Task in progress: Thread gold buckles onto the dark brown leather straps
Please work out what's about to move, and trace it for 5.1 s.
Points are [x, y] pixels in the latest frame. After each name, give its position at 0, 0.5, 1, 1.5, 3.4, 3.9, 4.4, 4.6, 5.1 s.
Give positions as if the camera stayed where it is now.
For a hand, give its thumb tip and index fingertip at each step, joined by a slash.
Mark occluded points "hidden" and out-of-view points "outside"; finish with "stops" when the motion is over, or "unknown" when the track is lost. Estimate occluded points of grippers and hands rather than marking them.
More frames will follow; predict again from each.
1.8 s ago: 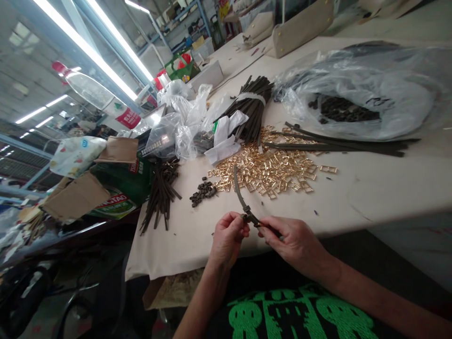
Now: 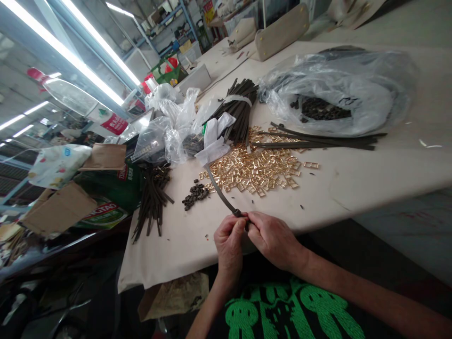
dark brown leather strap with gold buckle: [235, 212] [235, 213] [222, 217] [211, 214] hidden hidden hidden hidden hidden
dark brown leather strap: hidden hidden hidden hidden hidden hidden [301, 145] [301, 144] [262, 246]
left hand: [243, 219]/[247, 221] [239, 221]/[236, 220] [235, 220]/[236, 221] [242, 225]/[242, 221] [157, 182]/[159, 180] [191, 224]/[190, 220] [195, 223]/[194, 218] [193, 224]/[192, 219] [213, 228]/[223, 220]
right hand: [250, 223]/[246, 228] [247, 223]/[246, 230] [249, 226]/[253, 234] [248, 226]/[251, 235] [266, 208]/[260, 212] [306, 149]/[299, 148] [303, 144]/[300, 148] [302, 144]/[299, 146] [275, 250]/[282, 255]

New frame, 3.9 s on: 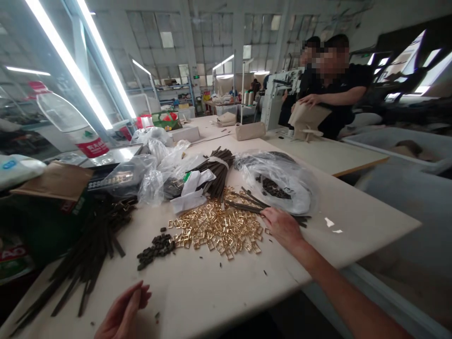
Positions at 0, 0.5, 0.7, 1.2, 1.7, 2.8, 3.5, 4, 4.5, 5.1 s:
dark brown leather strap: hidden [262, 212] [262, 212] [227, 328] [232, 334] [238, 326] [260, 326] [226, 318] [248, 273] [242, 274]
left hand: [142, 292]/[139, 285] [149, 290]/[147, 283] [147, 292]/[145, 283] [176, 300]/[187, 288] [180, 310]/[187, 302] [193, 326]/[196, 324] outside [219, 314]/[222, 309] outside [167, 234]/[171, 232]
right hand: [266, 217]/[261, 214] [264, 212]/[262, 214] [263, 212]/[261, 214] [240, 334]/outside outside [245, 328]/[243, 335] [262, 321]/[256, 322] [231, 322]/[226, 330] [248, 279]/[248, 275] [243, 281]/[243, 276]

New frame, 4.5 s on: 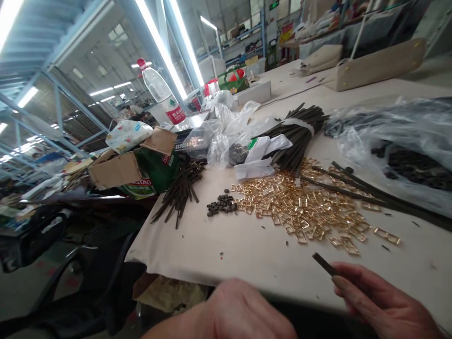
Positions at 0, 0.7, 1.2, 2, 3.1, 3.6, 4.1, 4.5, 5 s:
dark brown leather strap: [331, 270] [321, 267] [298, 279] hidden hidden [330, 266] [320, 276] [312, 281] [301, 284]
gold buckle: hidden hidden hidden hidden [298, 222] [301, 269] [293, 281] [284, 284] [281, 295]
left hand: [283, 333]/[278, 324] [231, 196]/[234, 196] [275, 263]/[272, 261] [289, 302]/[289, 309] [306, 223]/[299, 225] [308, 275]/[294, 270] [294, 283]/[283, 283] [284, 289]/[278, 284] [283, 294]/[276, 291]
right hand: [331, 278]/[329, 271] [321, 275]/[319, 269] [298, 280]/[297, 288] [291, 306]/[285, 303] unknown

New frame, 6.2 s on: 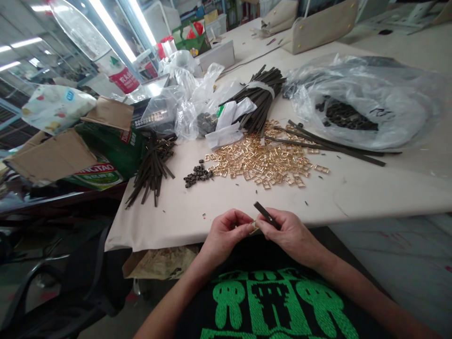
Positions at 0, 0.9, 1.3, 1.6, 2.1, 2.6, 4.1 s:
dark brown leather strap: [268, 217] [267, 213] [258, 223] [254, 219] [260, 216] [256, 218] [253, 221]
gold buckle: [254, 227] [246, 215] [247, 216] [257, 222] [245, 213] [251, 214] [248, 221]
left hand: [256, 225]/[252, 225] [248, 218]/[244, 207] [252, 219]/[245, 206] [258, 222]/[256, 215] [246, 214]/[245, 210] [248, 218]/[251, 212] [246, 217]/[241, 215]
right hand: [256, 220]/[263, 231] [267, 219]/[265, 225] [263, 225]/[261, 234] [260, 222]/[261, 234] [265, 222]/[265, 232] [262, 221]/[263, 232] [259, 225]/[262, 240]

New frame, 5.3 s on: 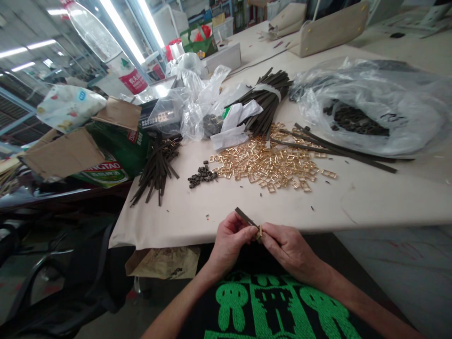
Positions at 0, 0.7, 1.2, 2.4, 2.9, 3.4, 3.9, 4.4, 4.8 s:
dark brown leather strap: [251, 222] [254, 236] [251, 257] [232, 196] [233, 195] [235, 196] [234, 190] stops
gold buckle: [259, 233] [256, 231] [254, 252] [238, 213] [240, 213] [240, 211] [239, 207] stops
left hand: [258, 227]/[251, 227] [251, 230]/[258, 229] [252, 250]/[251, 247] [242, 215]/[241, 218] [240, 215]/[241, 217] [242, 214]/[243, 218] [242, 212]/[242, 220] [244, 210]/[246, 215] [245, 210]/[246, 216]
right hand: [259, 234]/[261, 247] [257, 232]/[271, 248] [255, 250]/[276, 266] [242, 220]/[237, 227] [235, 215]/[248, 221] [236, 217]/[236, 211] [237, 211]/[235, 213] [238, 210]/[232, 206] [237, 208]/[231, 207]

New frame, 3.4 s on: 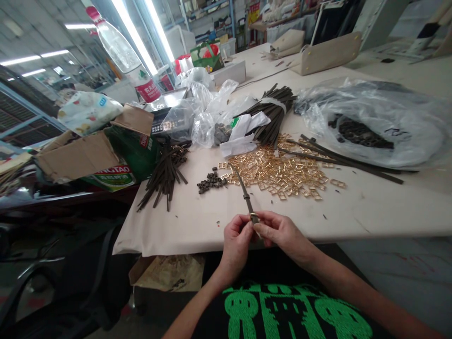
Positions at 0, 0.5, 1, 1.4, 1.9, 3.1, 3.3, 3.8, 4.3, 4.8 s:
dark brown leather strap: [249, 202] [248, 196] [246, 196] [247, 194] [254, 193] [248, 203] [248, 207] [250, 206] [244, 207] [240, 208]
small dark leather keeper loop: [246, 197] [246, 192] [245, 193] [247, 192] [253, 190] [247, 202] [248, 206] [250, 205] [245, 208] [242, 209]
gold buckle: [254, 218] [253, 214] [253, 214] [254, 214] [263, 209] [258, 221] [259, 224] [261, 225] hidden hidden
small dark leather keeper loop: hidden hidden hidden hidden [212, 183] [253, 220] [256, 223] [259, 221] [255, 216] [252, 218]
left hand: [256, 220]/[256, 225] [257, 219]/[255, 227] [259, 217]/[259, 222] [260, 217]/[259, 223] [212, 188]/[216, 184] [253, 215]/[249, 216] [257, 219]/[250, 219] [259, 220]/[258, 224] [252, 216]/[253, 220] [248, 217]/[249, 221]
right hand: [252, 224]/[249, 218] [252, 217]/[249, 219] [252, 216]/[244, 213] [251, 214]/[243, 213] [261, 211]/[255, 217] [259, 221]/[260, 234] [261, 224]/[264, 235] [261, 226]/[262, 235] [258, 219]/[252, 224] [256, 222]/[246, 221]

